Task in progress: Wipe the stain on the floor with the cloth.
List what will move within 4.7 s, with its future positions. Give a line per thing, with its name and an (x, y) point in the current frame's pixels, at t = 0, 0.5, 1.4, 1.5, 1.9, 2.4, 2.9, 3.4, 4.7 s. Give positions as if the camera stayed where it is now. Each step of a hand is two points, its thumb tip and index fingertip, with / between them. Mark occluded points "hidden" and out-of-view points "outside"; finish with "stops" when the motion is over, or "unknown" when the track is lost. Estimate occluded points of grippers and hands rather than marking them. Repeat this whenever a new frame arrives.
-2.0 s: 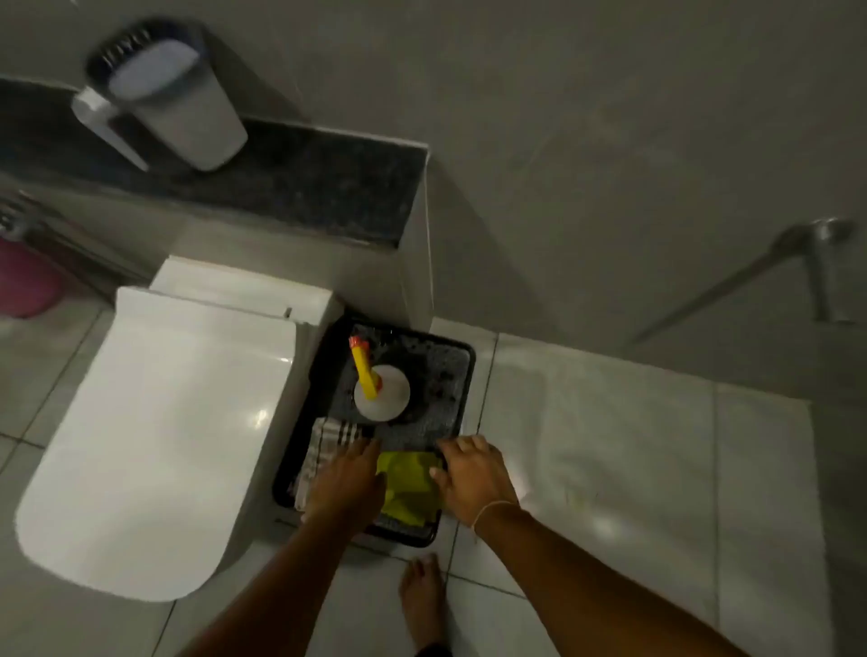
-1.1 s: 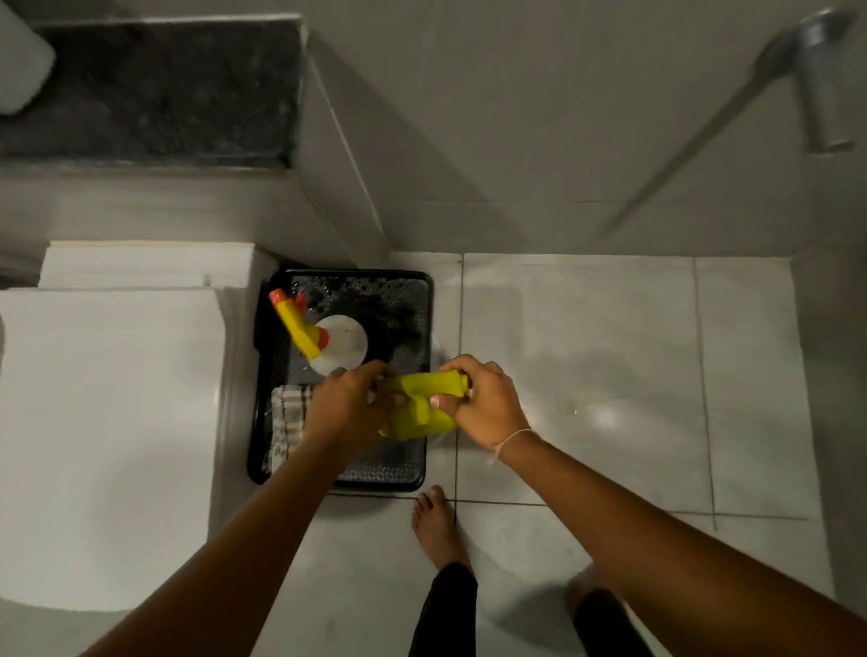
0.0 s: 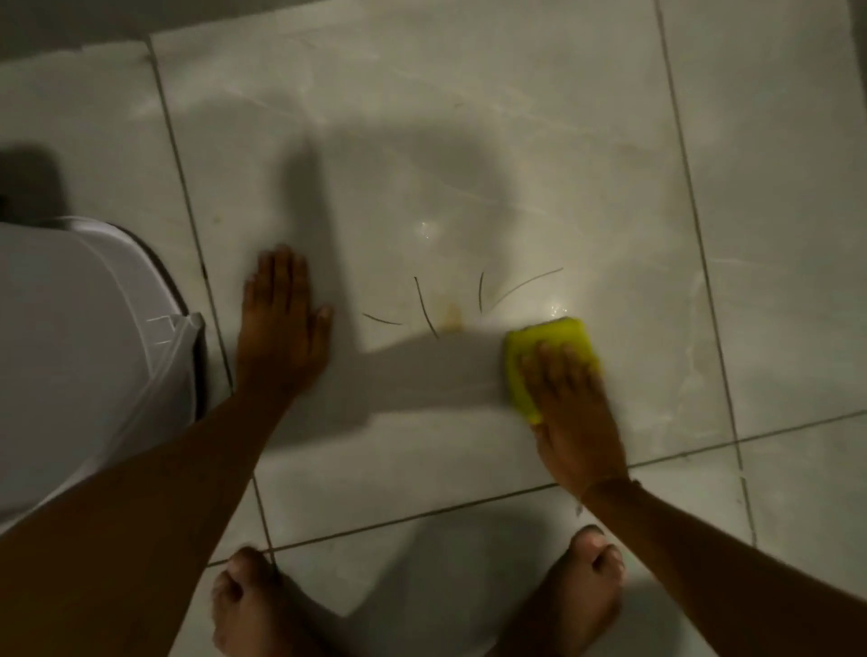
yellow cloth: (550, 366) (641, 283) (501, 303) (548, 284) (523, 301) (441, 277) (524, 265) (622, 166) (580, 396)
right hand: (538, 419)/(531, 356) (585, 301)/(628, 267) (495, 363)/(470, 305) (522, 332)/(525, 274) (505, 352)/(492, 289) (417, 332)/(404, 273) (516, 314)/(494, 264) (586, 202)/(609, 156) (592, 458)/(549, 391)

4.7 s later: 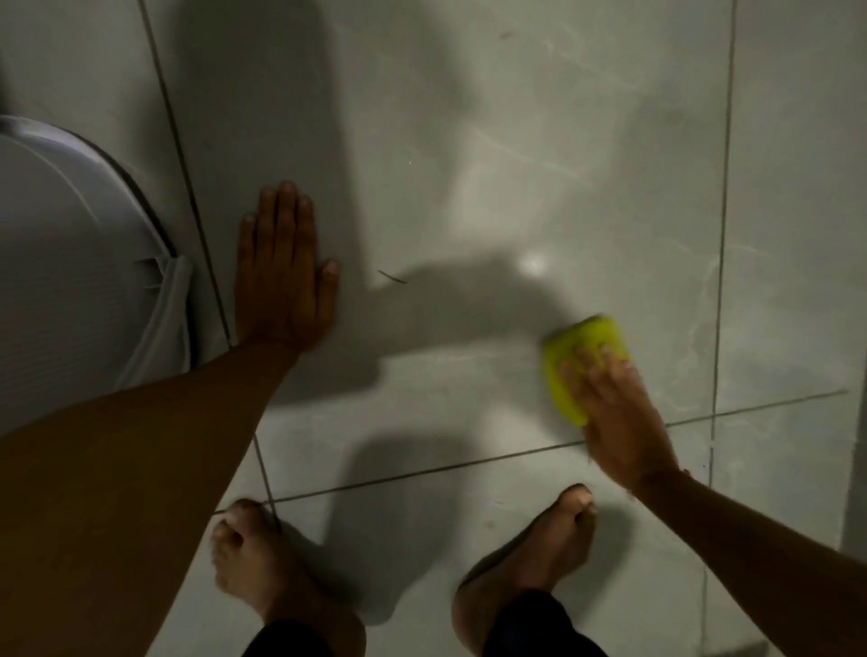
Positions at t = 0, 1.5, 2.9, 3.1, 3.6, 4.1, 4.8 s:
yellow cloth: (585, 367) (517, 249) (496, 328) (576, 189) (564, 113) (409, 90) (600, 178)
right hand: (588, 425)/(561, 362) (486, 305)/(490, 238) (507, 383)/(463, 324) (518, 234)/(553, 175) (503, 164)/(536, 98) (404, 161)/(372, 90) (573, 233)/(572, 170)

